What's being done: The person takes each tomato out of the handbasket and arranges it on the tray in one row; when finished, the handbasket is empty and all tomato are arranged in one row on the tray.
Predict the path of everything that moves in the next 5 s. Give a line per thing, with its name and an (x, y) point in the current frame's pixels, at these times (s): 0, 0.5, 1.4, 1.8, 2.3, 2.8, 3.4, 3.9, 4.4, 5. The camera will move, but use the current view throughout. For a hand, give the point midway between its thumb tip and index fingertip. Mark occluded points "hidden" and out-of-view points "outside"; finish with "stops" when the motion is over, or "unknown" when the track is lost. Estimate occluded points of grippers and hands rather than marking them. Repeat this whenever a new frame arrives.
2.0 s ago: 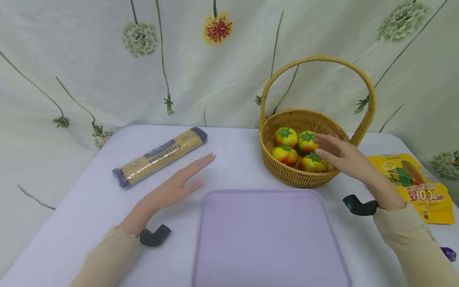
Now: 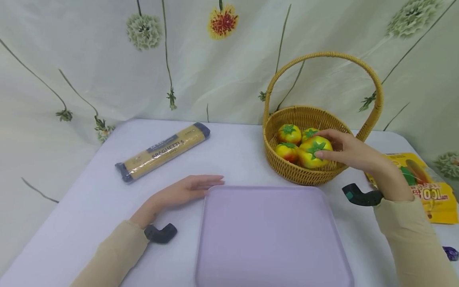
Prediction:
yellow-red tomato: (315, 152) (236, 194) (220, 203) (218, 198) stops
yellow-red tomato: (287, 152) (287, 152) (287, 152) (287, 152) (287, 152) (287, 152) (287, 153) (288, 152) (292, 138) (254, 191)
right hand: (302, 146) (226, 186) (214, 192) (220, 181) (271, 130) (288, 135) (278, 147) (277, 149) (281, 138) (243, 189)

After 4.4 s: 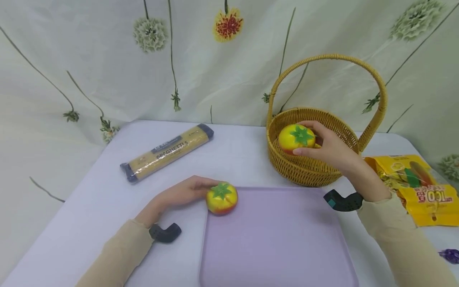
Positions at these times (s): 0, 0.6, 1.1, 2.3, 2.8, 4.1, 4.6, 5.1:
yellow-red tomato: (296, 139) (258, 192) (255, 196) stops
yellow-red tomato: (316, 141) (316, 141) (316, 141) (316, 141) (316, 141) (314, 141) (300, 182) (290, 194)
right hand: (285, 139) (247, 190) (243, 194) (286, 142) (310, 125) (304, 138) (289, 183) (278, 195)

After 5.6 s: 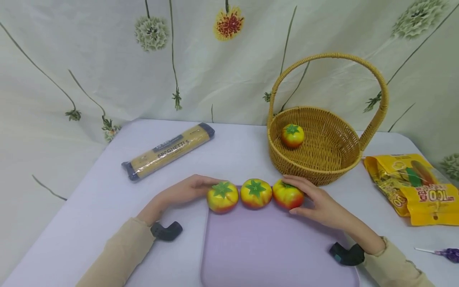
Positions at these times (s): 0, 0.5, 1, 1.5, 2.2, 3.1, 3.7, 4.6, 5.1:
yellow-red tomato: (292, 136) (292, 136) (292, 136) (292, 136) (292, 136) (289, 138) (317, 147) (324, 199) (323, 198)
right hand: (277, 195) (279, 198) (282, 188) (296, 116) (287, 117) (279, 133) (306, 141) (316, 192) (318, 189)

